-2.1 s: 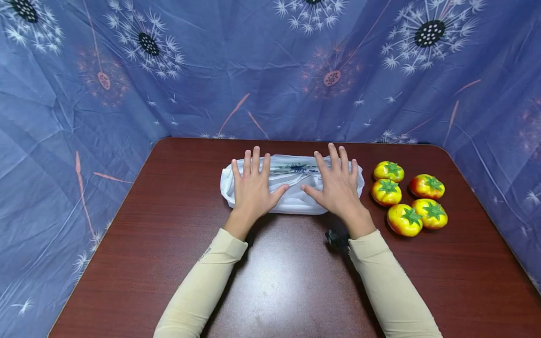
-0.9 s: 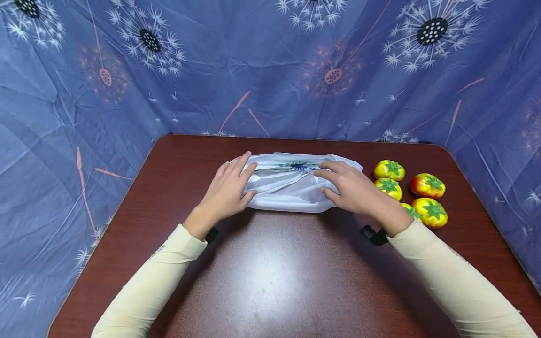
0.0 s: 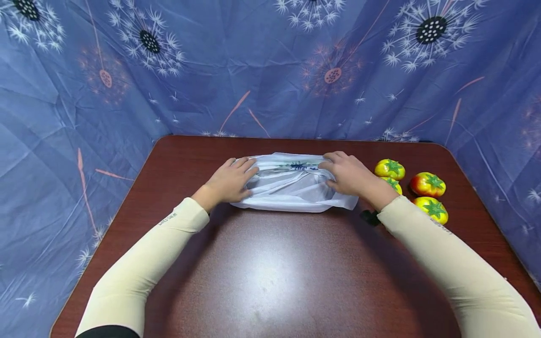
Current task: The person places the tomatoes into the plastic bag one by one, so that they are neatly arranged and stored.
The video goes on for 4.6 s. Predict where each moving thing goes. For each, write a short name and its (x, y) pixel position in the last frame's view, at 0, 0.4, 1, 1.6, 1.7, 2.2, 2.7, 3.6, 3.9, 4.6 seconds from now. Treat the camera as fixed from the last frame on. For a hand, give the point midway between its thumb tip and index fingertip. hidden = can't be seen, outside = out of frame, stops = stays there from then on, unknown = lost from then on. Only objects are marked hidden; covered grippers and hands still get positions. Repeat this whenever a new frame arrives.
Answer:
white plastic bag: (291, 183) (291, 185) (288, 188) (291, 192) (291, 192) (291, 194) (291, 194) stops
left hand: (260, 181) (263, 185) (261, 188) (258, 193) (260, 192) stops
right hand: (328, 175) (324, 182) (323, 192) (335, 196) (334, 194) (330, 200) (331, 201) (332, 202) (333, 203) (338, 205)

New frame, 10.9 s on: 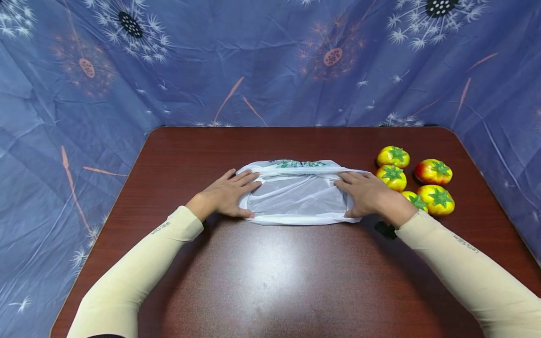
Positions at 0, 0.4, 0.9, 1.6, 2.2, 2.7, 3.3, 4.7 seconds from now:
right hand: (343, 198) (344, 199) (345, 199) (343, 196) (349, 178) (359, 178) (387, 167) (452, 183)

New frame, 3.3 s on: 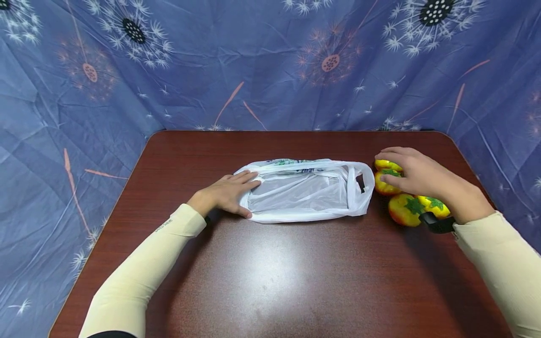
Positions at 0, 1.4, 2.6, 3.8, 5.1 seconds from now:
yellow tomato with green stem: (433, 203) (433, 203) (433, 201) (440, 203) (446, 187)
right hand: (384, 170) (448, 186) (436, 204) (444, 202) (449, 187)

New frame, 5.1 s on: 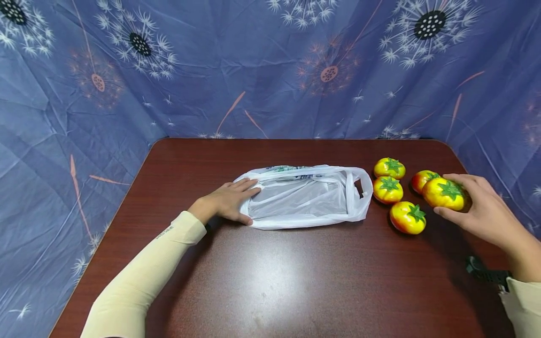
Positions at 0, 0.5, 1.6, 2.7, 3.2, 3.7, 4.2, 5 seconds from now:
yellow tomato with green stem: (443, 194) (436, 186) (408, 174) (364, 175) (342, 179) (324, 181) (311, 183) (282, 189)
right hand: (447, 194) (438, 186) (409, 174) (365, 177) (343, 180) (324, 182) (310, 186) (282, 191)

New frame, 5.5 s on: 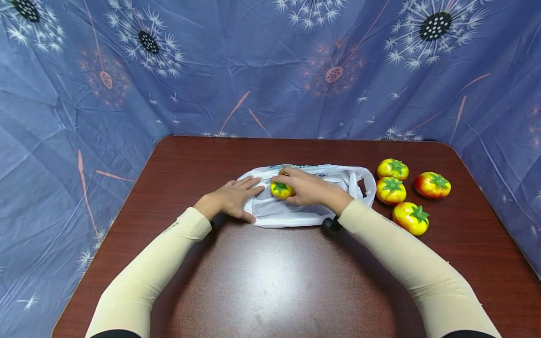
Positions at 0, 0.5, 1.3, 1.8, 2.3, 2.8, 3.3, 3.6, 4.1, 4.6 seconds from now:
right hand: (283, 191) (282, 190) (279, 187) (279, 185) (278, 186) (281, 184) (294, 182) (301, 176) (320, 167) (360, 143)

